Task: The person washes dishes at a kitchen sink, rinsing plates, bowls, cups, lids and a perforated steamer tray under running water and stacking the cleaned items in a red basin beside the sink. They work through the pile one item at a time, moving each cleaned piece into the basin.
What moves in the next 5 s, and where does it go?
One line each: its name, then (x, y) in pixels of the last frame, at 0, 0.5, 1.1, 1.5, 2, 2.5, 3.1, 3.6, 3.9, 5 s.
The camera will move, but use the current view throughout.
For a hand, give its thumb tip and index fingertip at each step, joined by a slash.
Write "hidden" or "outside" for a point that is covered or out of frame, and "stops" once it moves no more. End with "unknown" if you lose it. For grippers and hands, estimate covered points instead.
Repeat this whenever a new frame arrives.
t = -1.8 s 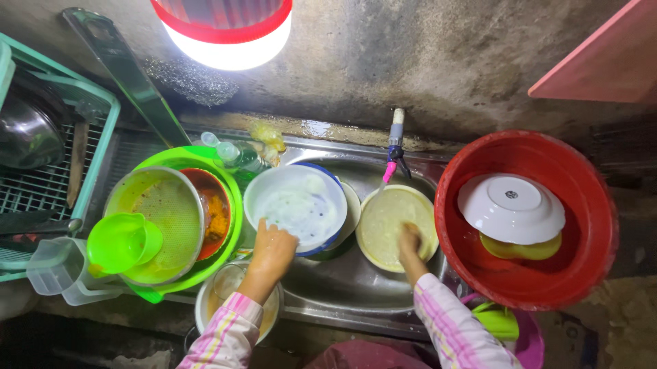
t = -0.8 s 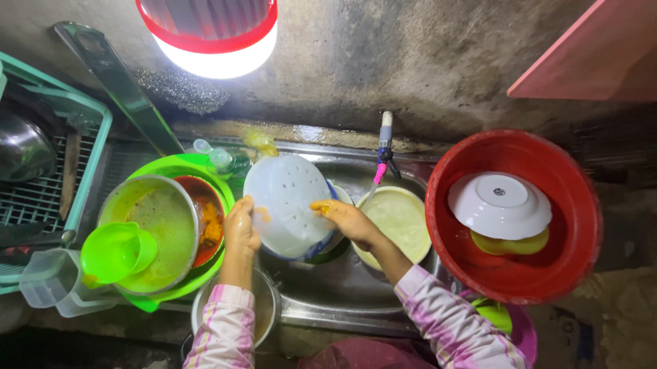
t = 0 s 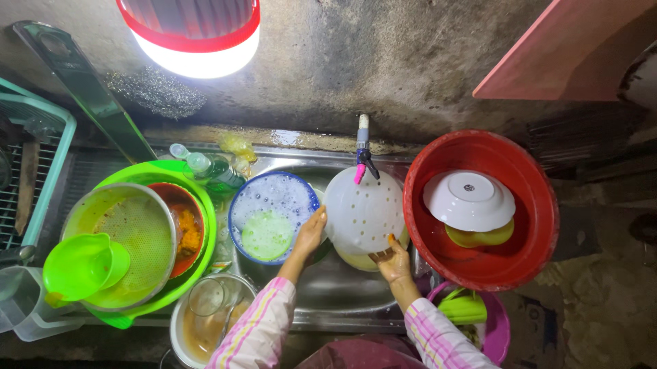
white perforated steamer tray: (363, 210) (345, 207) (333, 224) (342, 216) (325, 198) (350, 231) (361, 220) (337, 216) (297, 216) (280, 192)
left hand: (324, 213)/(323, 205) (308, 213)/(298, 204) (273, 210)/(278, 213) (294, 204)/(296, 207) (299, 218)/(283, 187) (321, 213)/(314, 209) (322, 226)/(324, 202) (312, 232)/(305, 203) (270, 201)/(270, 207) (238, 184)/(243, 182)
right hand: (390, 233)/(388, 224) (378, 222)/(375, 211) (360, 243)/(379, 206) (344, 256)/(332, 231) (354, 224)/(352, 216) (387, 236)/(394, 223) (400, 224)/(411, 219) (379, 219)/(360, 223) (375, 211)/(354, 221) (344, 209)/(340, 202)

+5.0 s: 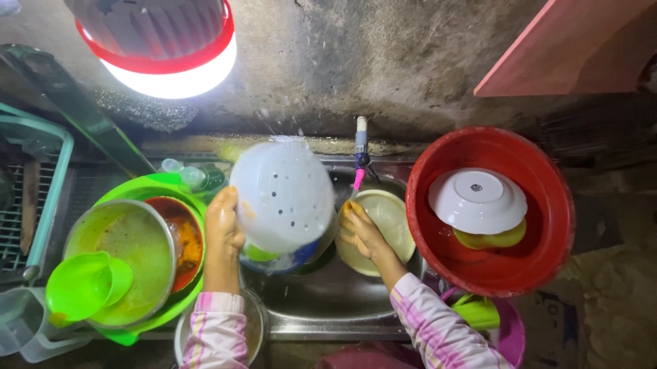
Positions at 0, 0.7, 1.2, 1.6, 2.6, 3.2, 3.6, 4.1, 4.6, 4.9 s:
white perforated steamer tray: (282, 197) (376, 218) (329, 222) (337, 216) (342, 219) (499, 188) (483, 192) (485, 199) stops
small green lid: (261, 251) (261, 251) (261, 251) (261, 251) (261, 251) (261, 251) (261, 237) (263, 214) (292, 218) (348, 196)
left hand: (239, 190)/(244, 188) (371, 224)/(369, 198) (309, 205)/(283, 190) (271, 201)/(287, 205) (275, 193)/(291, 199) (293, 241)/(282, 232) (278, 241)/(248, 232) (266, 224)/(255, 226) (286, 219)/(278, 216) (308, 214)/(305, 210)
right hand: (348, 210)/(344, 203) (393, 246)/(396, 236) (365, 239)/(363, 217) (365, 250)/(365, 218) (394, 233)/(391, 228) (536, 220)/(532, 202) (511, 216)/(526, 212) (369, 238)/(370, 231) (316, 225)/(307, 221) (360, 203)/(362, 194)

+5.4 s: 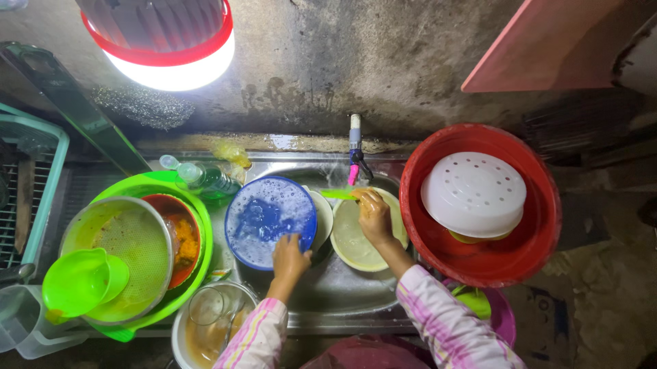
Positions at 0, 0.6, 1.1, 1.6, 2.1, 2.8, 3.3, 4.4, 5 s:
large blue plastic plate: (271, 222) (274, 224) (255, 211) (262, 207) (321, 201) (333, 210) (343, 208) (324, 230) (348, 241)
small green lid: (342, 195) (455, 253) (442, 243) stops
green plastic bowl: hidden hidden (287, 229) (287, 229) (287, 229) (287, 229) (287, 229) (287, 229) (290, 253)
left hand: (308, 252)/(298, 237) (291, 260)/(293, 258) (237, 217)/(239, 205) (245, 205)/(248, 196) (322, 241)/(319, 223) (294, 212)/(296, 205) (298, 210)/(309, 207) (270, 238)/(273, 228) (290, 250)/(289, 244)
right hand: (364, 200)/(355, 190) (421, 212)/(422, 201) (336, 220)/(322, 224) (354, 220)/(349, 220) (356, 223)/(351, 217) (357, 234)/(372, 208) (318, 215)/(321, 192) (372, 209)/(366, 203) (401, 230)/(393, 224)

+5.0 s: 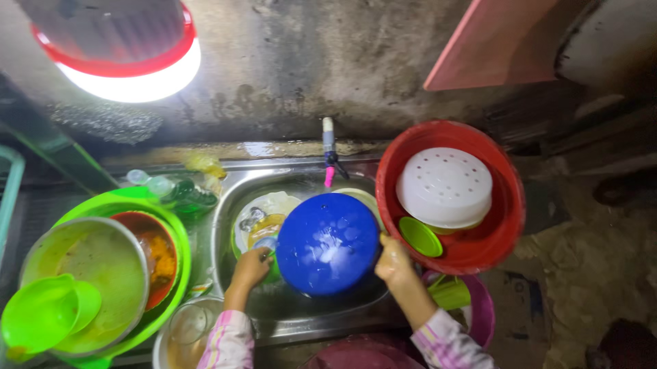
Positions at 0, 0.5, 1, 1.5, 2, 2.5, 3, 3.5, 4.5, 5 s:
large blue plastic plate: (328, 244) (466, 182) (446, 185) stops
green plastic bowl: (266, 257) (311, 232) (318, 195) (285, 217) (282, 227) (307, 224) (346, 227) (349, 223) (328, 197) (331, 202)
amber glass plate: (266, 229) (266, 229) (266, 229) (266, 229) (266, 229) (266, 229) (266, 229) (266, 229) (273, 231) (274, 239)
left hand: (272, 259)/(270, 253) (283, 220)/(286, 217) (320, 202)/(320, 195) (280, 250)/(281, 256) (285, 257)/(284, 257) (290, 221)/(292, 209) (278, 244)/(276, 238) (296, 257)/(294, 251) (285, 218)/(294, 216) (279, 221)/(288, 220)
right hand: (380, 228)/(371, 224) (516, 210)/(511, 195) (493, 219)/(502, 211) (355, 223)/(352, 223) (343, 214)/(346, 212) (324, 228)/(322, 224) (346, 251)/(345, 249) (341, 247)/(340, 243) (334, 229)/(326, 227) (344, 232)/(335, 231)

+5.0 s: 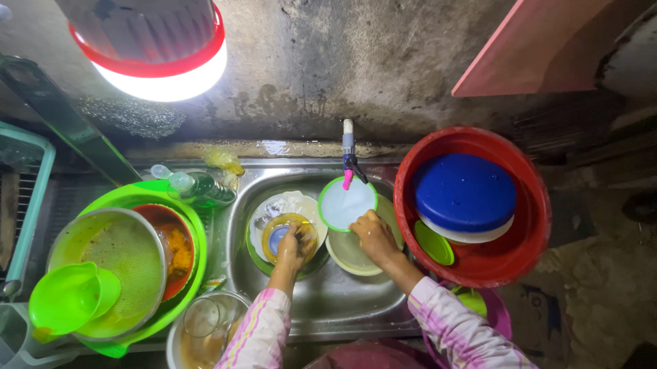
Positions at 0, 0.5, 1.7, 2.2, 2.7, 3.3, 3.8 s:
green plastic bowl: (347, 204) (305, 243) (450, 182) (439, 193) stops
small blue lid: (279, 239) hidden (284, 240) (286, 247) (300, 257) (342, 214) (347, 224)
left hand: (293, 219)/(303, 218) (297, 222)/(304, 219) (283, 251)/(276, 248) (289, 256)/(268, 236) (286, 252)/(290, 244) (306, 235)/(300, 224) (288, 260)/(264, 256)
right hand: (359, 234)/(350, 233) (341, 229)/(330, 223) (436, 205)/(449, 194) (359, 236)/(356, 237) (362, 237)/(363, 233) (347, 217)/(343, 209) (354, 221)/(352, 207)

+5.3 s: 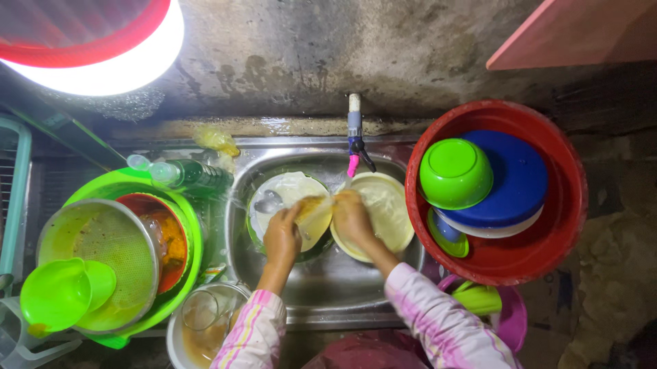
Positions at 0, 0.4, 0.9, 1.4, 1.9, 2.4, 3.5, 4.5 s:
amber glass plate: (313, 217) (308, 223) (380, 211) (354, 213) (349, 202) (351, 189) (452, 200) hidden
left hand: (290, 225)/(298, 204) (299, 226)/(310, 214) (317, 223)/(312, 205) (333, 208)/(337, 200) (328, 194)/(336, 188) (310, 197)/(321, 198) (354, 215)/(359, 211) (298, 214)/(284, 216)
right hand: (337, 205)/(339, 195) (327, 229)/(321, 210) (391, 210)/(394, 197) (372, 200)/(376, 183) (350, 209)/(356, 181) (363, 185)/(360, 177) (473, 202)/(479, 191) (403, 216)/(402, 209)

